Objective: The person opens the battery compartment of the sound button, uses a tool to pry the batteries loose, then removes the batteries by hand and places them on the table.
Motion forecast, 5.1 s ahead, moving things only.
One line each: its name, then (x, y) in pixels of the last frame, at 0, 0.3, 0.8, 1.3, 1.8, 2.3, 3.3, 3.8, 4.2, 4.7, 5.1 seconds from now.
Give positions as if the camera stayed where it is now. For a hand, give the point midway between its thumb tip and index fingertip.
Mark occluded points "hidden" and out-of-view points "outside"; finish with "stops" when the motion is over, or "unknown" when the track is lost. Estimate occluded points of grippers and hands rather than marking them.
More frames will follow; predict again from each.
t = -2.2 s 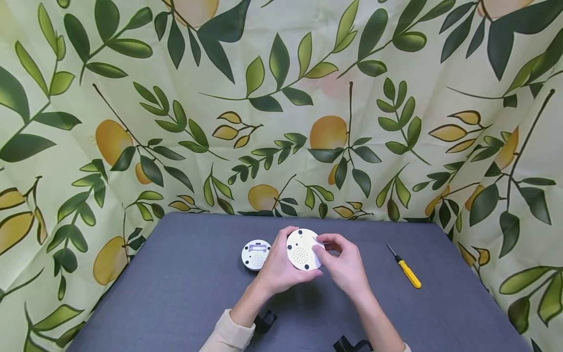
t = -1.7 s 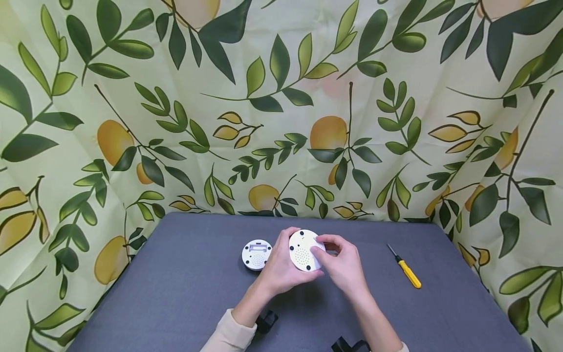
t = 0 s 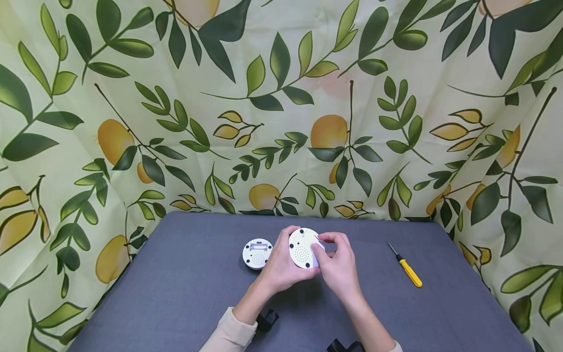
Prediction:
round white sound button: (306, 248) (304, 248) (303, 246) (302, 246) (297, 242) (294, 240) (294, 241) (295, 241) (295, 242) (297, 243) (299, 244)
white battery cover: (318, 243) (315, 242) (310, 238) (321, 231) (328, 225) (329, 231) (328, 243) stops
green battery: hidden hidden hidden (309, 239) (303, 235) (299, 232) (300, 233) (301, 234) (301, 235) (304, 236) (306, 237)
left hand: (312, 251) (310, 250) (309, 248) (308, 249) (303, 244) (299, 241) (299, 242) (300, 242) (301, 242) (303, 245) (304, 246)
right hand: (319, 244) (319, 245) (319, 241) (333, 232) (337, 223) (337, 230) (335, 243) (339, 240) (347, 244) (362, 255) (382, 266)

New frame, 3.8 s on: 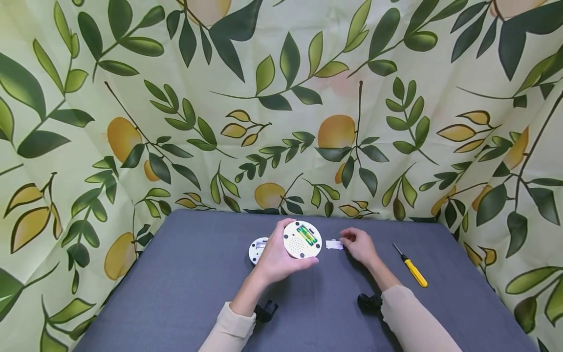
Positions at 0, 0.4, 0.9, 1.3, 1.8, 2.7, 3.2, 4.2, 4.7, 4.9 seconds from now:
yellow-handled screwdriver: (411, 266) (411, 266) (411, 266) (411, 266) (411, 266) (414, 269) (415, 269) (419, 267) (422, 268) (418, 265)
right hand: (345, 239) (353, 244) (368, 254) (388, 265) (415, 272) (422, 277) (424, 276) (433, 272) (433, 266) (427, 262)

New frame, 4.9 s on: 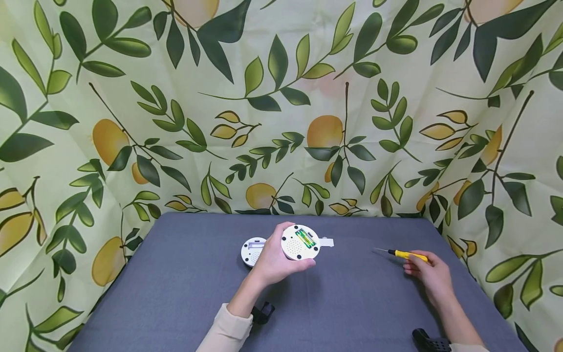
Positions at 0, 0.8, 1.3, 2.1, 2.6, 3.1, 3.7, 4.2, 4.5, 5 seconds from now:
round white sound button: (301, 243) (300, 243) (301, 244) (302, 244) (303, 245) (305, 248) (309, 253) (308, 255) (305, 252) (300, 248)
yellow-handled screwdriver: (402, 254) (385, 234) (372, 223) (369, 217) (357, 224) (352, 234) (356, 235) (358, 235) (357, 234) (345, 236)
green battery: (304, 240) (304, 239) (304, 240) (306, 241) (307, 242) (308, 245) (312, 251) (311, 253) (309, 250) (304, 246)
green battery: (307, 237) (307, 236) (308, 237) (309, 238) (311, 240) (311, 242) (315, 249) (315, 251) (313, 248) (307, 244)
left hand: (306, 245) (306, 246) (307, 246) (309, 248) (310, 248) (311, 251) (315, 257) (315, 258) (312, 255) (307, 251)
right hand: (414, 256) (393, 237) (378, 231) (373, 233) (364, 236) (362, 242) (362, 248) (361, 250) stops

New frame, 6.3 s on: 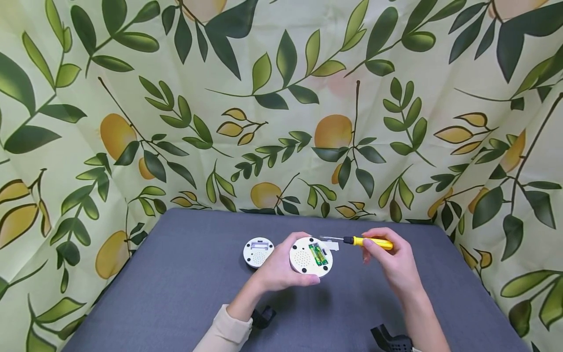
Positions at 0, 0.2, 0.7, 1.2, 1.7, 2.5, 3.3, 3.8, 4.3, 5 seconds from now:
round white sound button: (311, 257) (312, 258) (313, 259) (315, 261) (316, 266) (317, 267) (317, 267) (315, 263) stops
yellow-handled screwdriver: (356, 242) (355, 241) (351, 245) (351, 245) (354, 248) (354, 251) (354, 249) (357, 240) (362, 247) (394, 257)
green battery: (316, 255) (317, 257) (319, 258) (320, 261) (322, 265) (322, 267) (323, 265) (319, 261) stops
green battery: (320, 253) (321, 255) (323, 256) (324, 259) (327, 265) (327, 266) (328, 265) (325, 260) stops
left hand: (318, 260) (320, 262) (321, 263) (323, 266) (324, 270) (325, 272) (325, 271) (322, 267) stops
right hand: (369, 242) (367, 243) (360, 248) (363, 246) (365, 250) (363, 250) (365, 248) (368, 240) (374, 249) (405, 258)

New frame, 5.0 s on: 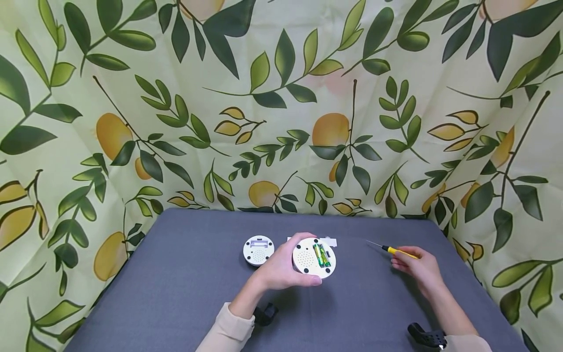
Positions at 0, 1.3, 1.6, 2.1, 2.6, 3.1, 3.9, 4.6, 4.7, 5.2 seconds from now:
yellow-handled screwdriver: (392, 251) (402, 258) stops
green battery: (324, 255) (324, 255) (324, 255) (324, 255) (324, 256) (325, 258) (326, 266) stops
right hand: (401, 253) (411, 253) (401, 244) (377, 239) (353, 240) (329, 250) (325, 254) stops

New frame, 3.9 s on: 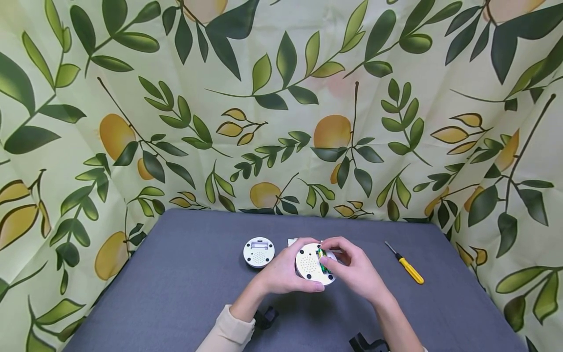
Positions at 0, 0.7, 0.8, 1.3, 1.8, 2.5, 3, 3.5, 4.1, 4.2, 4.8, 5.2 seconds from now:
green battery: (321, 260) (320, 258) (320, 258) (321, 259) (326, 257) (327, 255) (332, 249) (335, 244) (332, 250) stops
green battery: (326, 269) (327, 268) (327, 268) (327, 268) (327, 268) (327, 266) (322, 258) (321, 256) stops
left hand: (325, 267) (324, 266) (324, 266) (325, 267) (325, 267) (324, 266) (320, 262) (320, 261) stops
right hand: (325, 257) (325, 255) (325, 255) (323, 257) (327, 257) (330, 257) (344, 247) (345, 244) (340, 252) stops

